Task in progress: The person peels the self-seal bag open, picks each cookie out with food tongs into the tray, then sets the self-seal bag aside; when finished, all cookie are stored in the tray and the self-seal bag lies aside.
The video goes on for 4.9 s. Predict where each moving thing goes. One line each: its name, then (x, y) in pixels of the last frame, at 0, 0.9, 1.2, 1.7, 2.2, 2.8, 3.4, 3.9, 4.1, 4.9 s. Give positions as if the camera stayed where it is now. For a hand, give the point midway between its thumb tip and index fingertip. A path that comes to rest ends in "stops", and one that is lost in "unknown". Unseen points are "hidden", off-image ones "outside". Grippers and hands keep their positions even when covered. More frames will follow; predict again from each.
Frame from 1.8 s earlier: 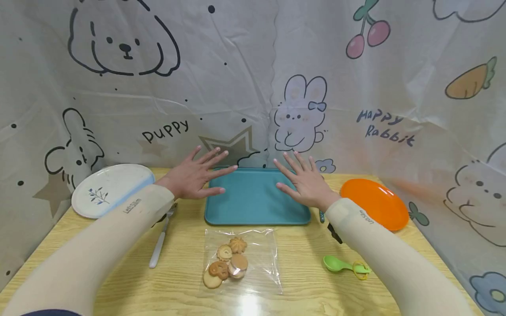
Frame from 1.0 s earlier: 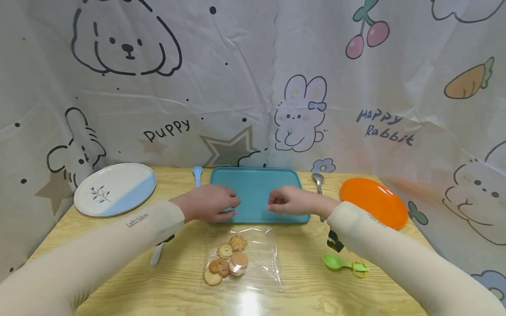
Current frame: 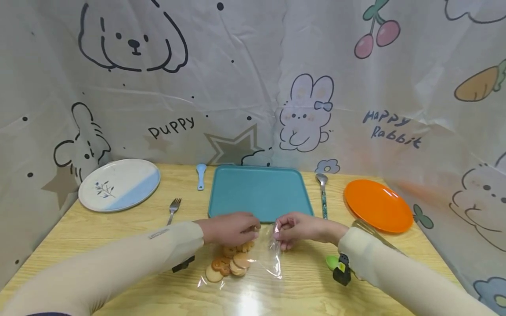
clear self-seal bag: (245, 256) (257, 265) stops
round golden-brown cookie: (242, 261) (250, 269) stops
round ridged golden cookie: (238, 269) (249, 280) stops
right hand: (275, 237) (275, 229) (278, 228) (278, 228) (278, 231) (278, 236) (281, 231) (280, 236) (282, 236) (284, 241)

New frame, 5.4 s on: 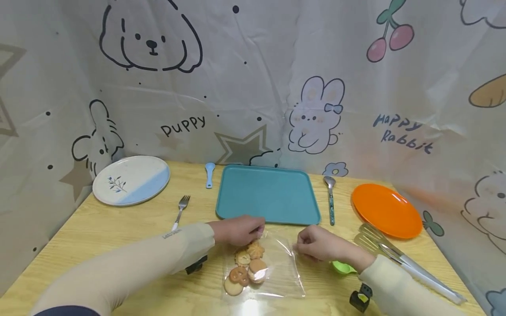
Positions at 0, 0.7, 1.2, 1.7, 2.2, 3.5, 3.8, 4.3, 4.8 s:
right hand: (297, 249) (298, 259) (299, 258) (302, 272) (301, 278) (307, 289) (308, 292) (310, 259) (294, 256)

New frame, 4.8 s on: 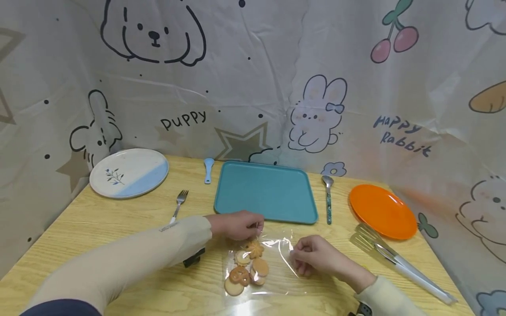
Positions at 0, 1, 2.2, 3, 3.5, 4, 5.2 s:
clear self-seal bag: (266, 263) (266, 266) (265, 255) (267, 254) (265, 252) stops
metal food tongs: (398, 261) (398, 261) (398, 261) (396, 243) (360, 256) (331, 255) (311, 255)
round golden-brown cookie: (260, 268) (261, 267) (260, 254) (260, 254) (260, 254) (260, 254) (256, 251)
flower-shaped cookie: (255, 250) (259, 250) (257, 239) stops
round ridged golden cookie: (257, 278) (258, 276) (255, 262) stops
left hand: (259, 229) (253, 244) (251, 231) stops
right hand: (291, 253) (294, 245) (375, 238) (389, 245) (361, 258) (333, 260) (314, 260)

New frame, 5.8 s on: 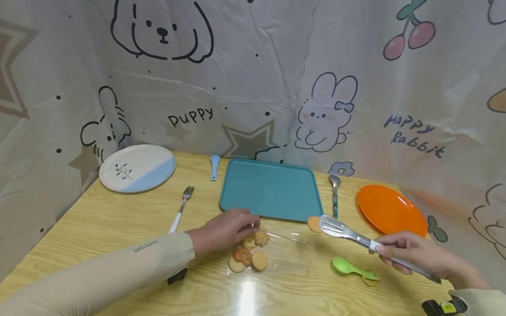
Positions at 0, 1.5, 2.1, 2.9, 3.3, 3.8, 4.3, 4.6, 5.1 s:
metal food tongs: (375, 247) (280, 176) (335, 215) (355, 257) (326, 254) (314, 251) (312, 257) (307, 257) (301, 255)
round golden-brown cookie: (315, 224) (246, 170) stops
right hand: (370, 248) (279, 181) (334, 220) (357, 263) (328, 259) (318, 256) (315, 262) (311, 262) (304, 262)

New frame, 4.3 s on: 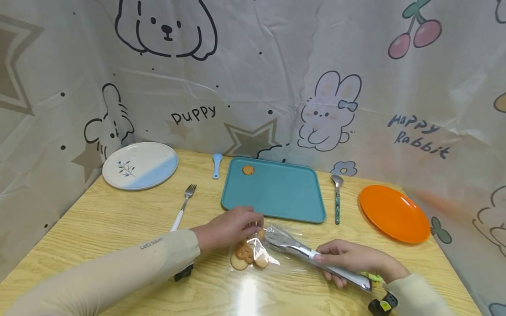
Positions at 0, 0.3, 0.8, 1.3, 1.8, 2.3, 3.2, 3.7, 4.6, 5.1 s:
metal food tongs: (314, 256) (310, 256) (303, 254) (332, 267) (369, 231) (303, 192) (334, 200) (378, 255) (325, 257) (313, 257)
flower-shaped cookie: (263, 234) (261, 235) (260, 233) (279, 240) (320, 197) (274, 172) stops
right hand: (317, 261) (313, 262) (306, 261) (336, 273) (364, 236) (301, 196) (331, 205) (379, 259) (328, 260) (319, 260)

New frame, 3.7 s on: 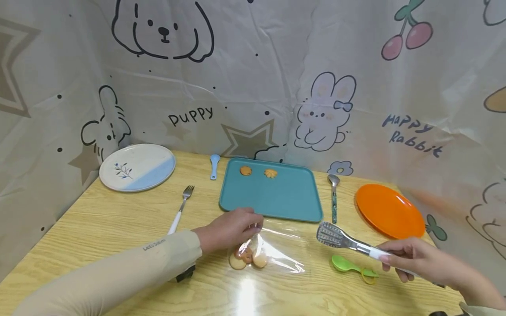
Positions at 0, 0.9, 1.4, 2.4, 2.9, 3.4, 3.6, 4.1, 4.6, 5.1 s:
metal food tongs: (374, 253) (322, 256) (311, 256) (368, 224) (331, 187) (324, 187) (323, 188) (322, 189) (344, 201) (367, 255)
round ridged golden cookie: (259, 259) (259, 259) (258, 258) (316, 202) (299, 174) (295, 172) (293, 174) stops
right hand: (375, 257) (325, 259) (316, 258) (366, 229) (330, 191) (325, 193) (323, 195) (322, 196) (344, 209) (370, 258)

